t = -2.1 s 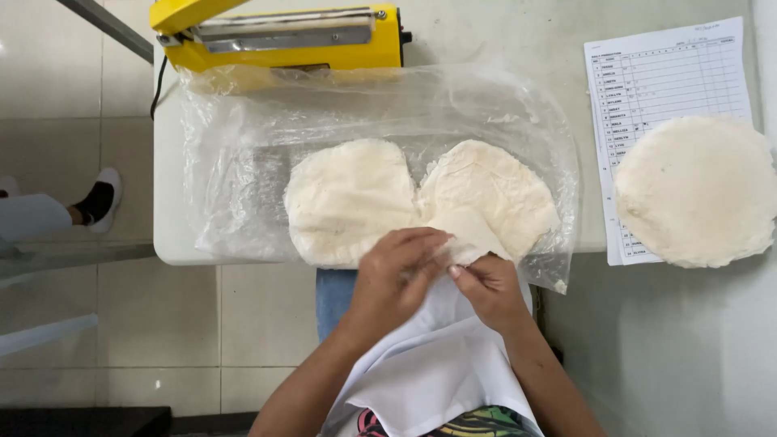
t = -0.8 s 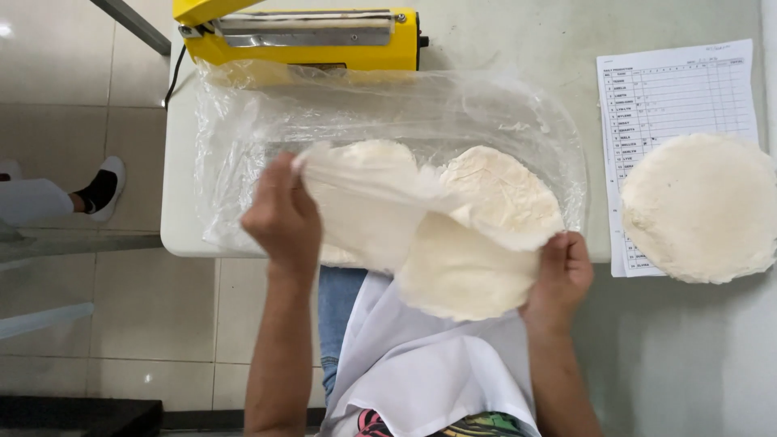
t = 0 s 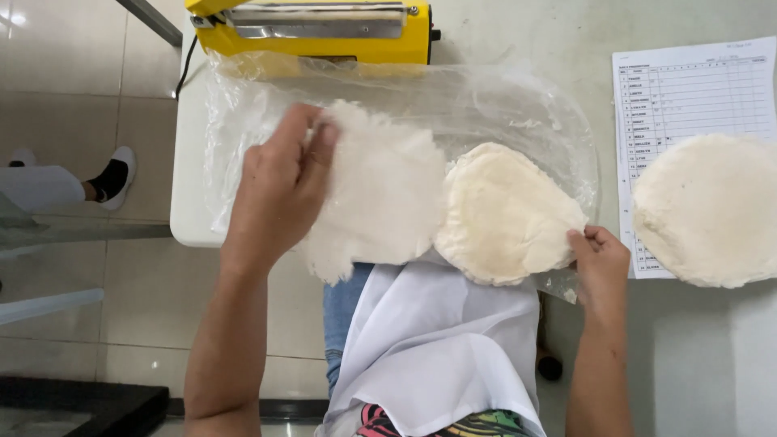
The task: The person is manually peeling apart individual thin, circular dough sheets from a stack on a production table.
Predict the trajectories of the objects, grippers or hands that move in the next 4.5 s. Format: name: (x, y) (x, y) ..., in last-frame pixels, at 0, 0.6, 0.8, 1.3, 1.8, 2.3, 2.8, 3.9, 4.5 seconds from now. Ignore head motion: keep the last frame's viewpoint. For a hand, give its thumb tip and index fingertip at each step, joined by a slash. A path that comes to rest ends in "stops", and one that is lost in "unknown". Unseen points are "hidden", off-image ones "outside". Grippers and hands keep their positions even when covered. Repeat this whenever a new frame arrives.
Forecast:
stack of round dough sheets: (507, 214) (514, 199) stops
thin round dough sheet: hidden (495, 213) (493, 221) (481, 223) (478, 221) (384, 196) (302, 174) (368, 194) (368, 194)
thin round dough sheet: hidden hidden hidden hidden hidden hidden hidden (486, 212) (470, 232)
left hand: (329, 133)/(331, 133) (472, 264)/(476, 224) (463, 240)/(473, 231) (432, 211)/(444, 211) (451, 201)/(452, 197) (310, 149)/(310, 145) (184, 135)/(192, 142) (464, 248)/(467, 220) (448, 229)/(453, 231)
right hand: (571, 229)/(575, 233) (485, 247)/(500, 230) (472, 256)/(485, 239) (471, 240)/(483, 249) (496, 229)/(488, 230) (584, 217)/(562, 229) (602, 205)/(584, 203) (504, 233)/(494, 227) (473, 258)/(467, 246)

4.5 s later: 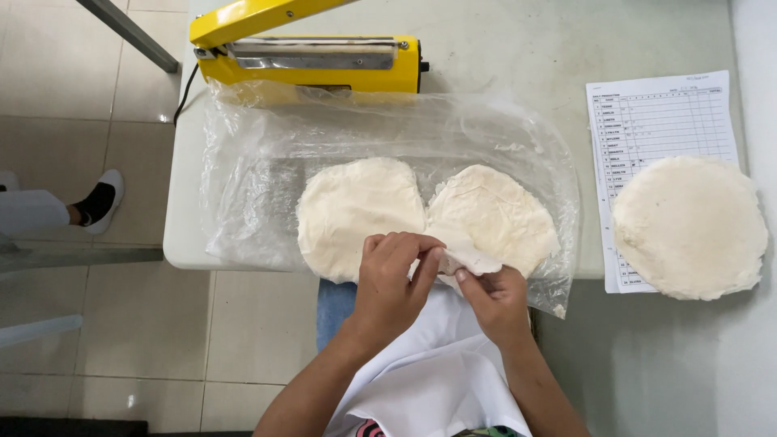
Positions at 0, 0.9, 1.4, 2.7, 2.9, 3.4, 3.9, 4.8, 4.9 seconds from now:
thin round dough sheet: (461, 252) (462, 257) (464, 258) (465, 257) (459, 260) (461, 266) (453, 272) (447, 274) (456, 285)
left hand: (441, 250)/(445, 252) (447, 243)/(452, 245) (453, 241)/(456, 237) (454, 260)/(434, 271) (442, 244)/(435, 227) (477, 266)/(451, 236) (422, 234)/(425, 229) (433, 251)/(435, 239) (438, 260)/(434, 242)
right hand: (465, 278)/(458, 267) (464, 259)/(471, 261) (469, 250)/(475, 246) (484, 254)/(505, 275) (475, 252)/(499, 270) (462, 268)/(484, 275) (504, 247)/(503, 268) (465, 269)/(471, 275) (463, 266)/(475, 277)

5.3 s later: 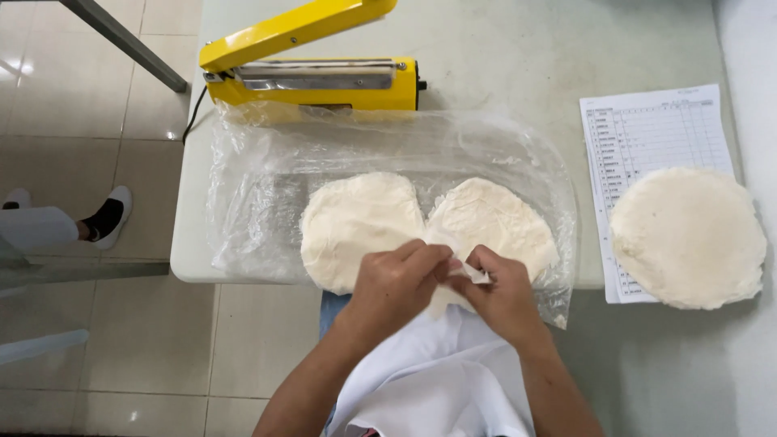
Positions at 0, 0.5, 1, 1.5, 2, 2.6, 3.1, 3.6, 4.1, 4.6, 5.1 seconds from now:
stack of round dough sheets: (492, 231) (492, 231) (492, 231) (492, 231) (492, 231) (492, 231) (492, 231) (498, 240) (507, 254) (525, 260) (506, 254)
thin round dough sheet: (449, 279) (368, 245) (354, 229) (370, 228) (379, 232) (362, 231) stops
torn thin dough sheet: hidden (540, 256) (650, 269) (497, 240) (458, 212) hidden hidden hidden hidden hidden hidden
left hand: (453, 262)/(450, 260) (281, 206)/(279, 212) (327, 206)/(326, 222) (337, 207)/(317, 199) (339, 236)/(318, 206) (497, 288)/(495, 277) (492, 271)/(485, 273) (482, 256)/(483, 260) (475, 237)/(480, 222) (503, 269)/(520, 253) (484, 263)/(496, 264)
right hand: (449, 279)/(469, 281) (596, 233)/(608, 243) (697, 239)/(695, 210) (484, 227)/(488, 227) (442, 207)/(451, 205) (518, 313)/(512, 314) (512, 310)/(500, 304) (502, 297)/(514, 306) (511, 267)/(573, 251) (525, 274)/(582, 246) (540, 268)/(589, 241)

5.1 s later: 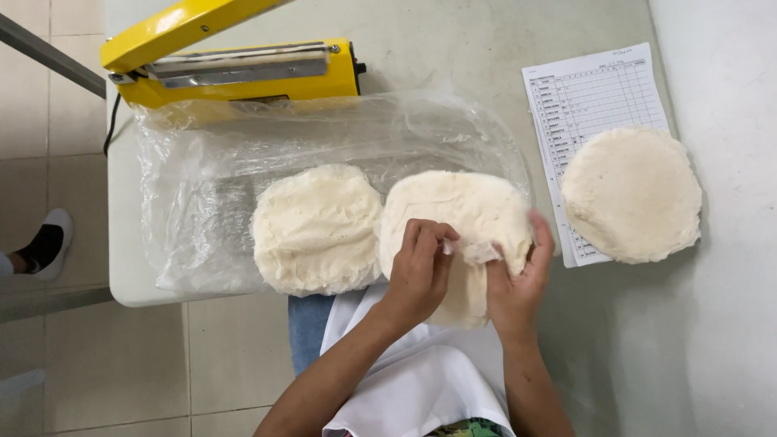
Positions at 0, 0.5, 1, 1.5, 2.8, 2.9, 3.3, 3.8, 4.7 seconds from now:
stack of round dough sheets: (459, 237) (453, 267) (507, 235) (478, 229) (452, 243) (455, 252) (466, 262) (473, 259) (453, 235)
thin round dough sheet: (461, 243) (446, 241) (316, 214) (323, 230) (317, 227) (317, 227) (317, 227) hidden hidden
thin round dough sheet: hidden hidden hidden hidden (451, 240) (448, 241) (450, 235) (315, 167) (319, 224)
left hand: (441, 247)/(452, 247) (405, 245)/(427, 233) (266, 199)/(290, 195) (287, 206)/(290, 193) (426, 250)/(427, 251) (412, 233)/(420, 238) (429, 253)/(424, 230) (257, 171)/(256, 164) (455, 297)/(451, 261)
right hand: (495, 245)/(539, 213) (472, 265)/(509, 225) (565, 236)/(549, 225) (521, 214)/(498, 198) (443, 276)/(460, 236) (452, 280)/(466, 244) (466, 291)/(478, 262) (518, 294)/(524, 248) (480, 275)/(480, 257)

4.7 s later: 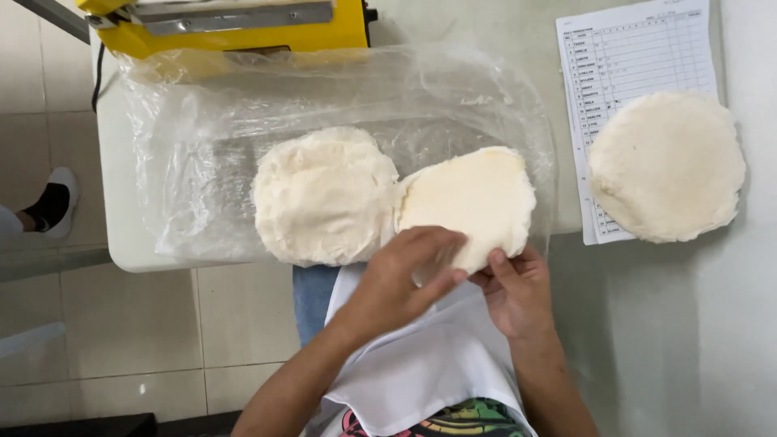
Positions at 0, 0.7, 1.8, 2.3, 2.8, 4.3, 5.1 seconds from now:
stack of round dough sheets: (467, 209) (469, 233) (485, 273) hidden hidden (423, 232) (453, 276)
thin round dough sheet: hidden (465, 243) (411, 230) (412, 238) (418, 247) (427, 257) (430, 262)
left hand: (467, 277)/(466, 239) (441, 242)/(444, 246) (372, 189)/(383, 215) (403, 216)/(414, 216) (427, 257)/(433, 219) (415, 263)/(429, 251) (436, 275)/(423, 249)
right hand: (494, 252)/(495, 233) (457, 276)/(480, 232) (506, 415)/(498, 365) unknown

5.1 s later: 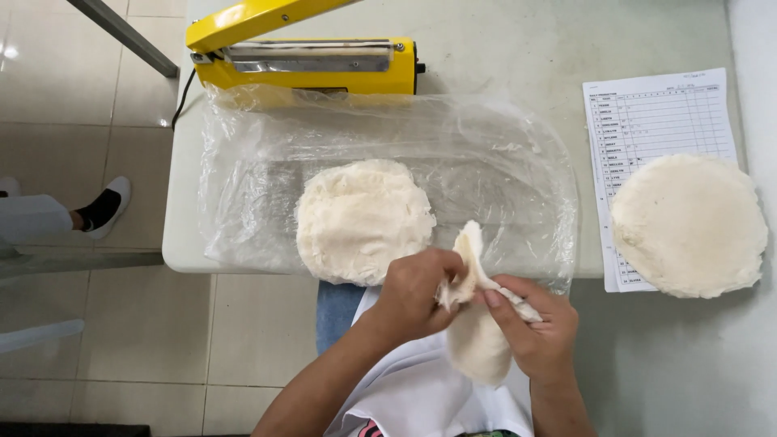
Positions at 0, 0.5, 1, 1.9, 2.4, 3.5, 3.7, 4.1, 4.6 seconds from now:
stack of round dough sheets: (481, 303) (521, 282) (648, 303) (466, 291) (463, 335) (518, 251) (514, 263) (488, 274) (481, 267)
thin round dough sheet: (459, 289) (362, 243) (367, 222) stops
left hand: (470, 296)/(458, 273) (288, 198)/(299, 202) (341, 186)/(344, 171) (441, 293)/(453, 276) (497, 372)/(486, 366) (471, 277)/(478, 246) (471, 277)/(475, 257) (452, 268)/(459, 266) (462, 274)/(474, 271)
right hand: (495, 295)/(497, 283) (604, 270)/(606, 265) (734, 299)/(725, 251) (512, 289)/(502, 291) (486, 280)/(478, 311) (502, 274)/(510, 232) (490, 283)/(494, 244) (471, 294)/(472, 261) (484, 285)/(500, 242)

